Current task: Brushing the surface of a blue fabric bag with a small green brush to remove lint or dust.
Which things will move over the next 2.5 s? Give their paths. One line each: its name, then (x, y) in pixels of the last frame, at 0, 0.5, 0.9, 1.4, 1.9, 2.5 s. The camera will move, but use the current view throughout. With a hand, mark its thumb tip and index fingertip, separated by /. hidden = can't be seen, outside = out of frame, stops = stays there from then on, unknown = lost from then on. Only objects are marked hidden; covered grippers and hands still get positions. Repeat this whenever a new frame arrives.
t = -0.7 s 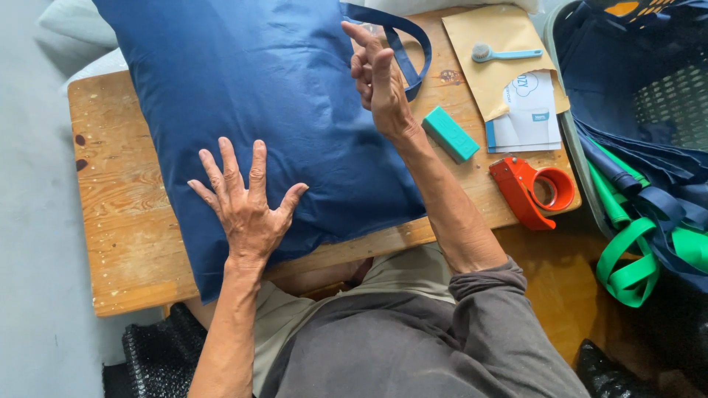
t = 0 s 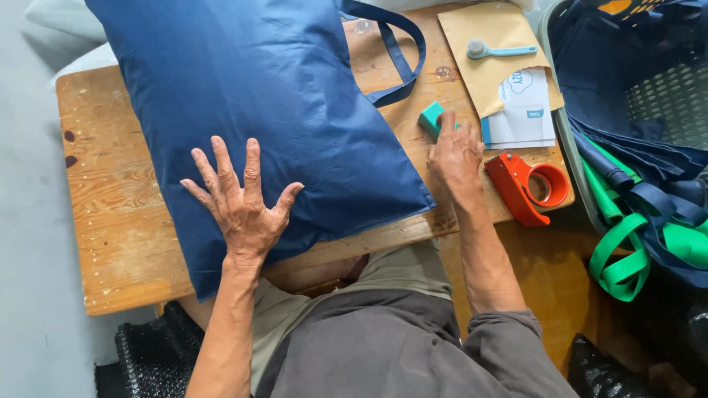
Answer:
blue fabric bag with pillow inside: (254, 114) (254, 114) (254, 114) (254, 114) (224, 102) (187, 143)
small green brush: (441, 126) (355, 89) (371, 109) (451, 114) stops
left hand: (302, 184)/(252, 141) (304, 185)/(254, 143) (304, 185)/(254, 142) (302, 186)/(252, 142) (188, 185)/(141, 165) (353, 265)/(356, 241)
right hand: (440, 147)/(443, 124) (356, 103)/(362, 88) (371, 122)/(375, 99) (391, 107)/(384, 127) (282, 132)/(304, 124) (244, 263)/(249, 275)

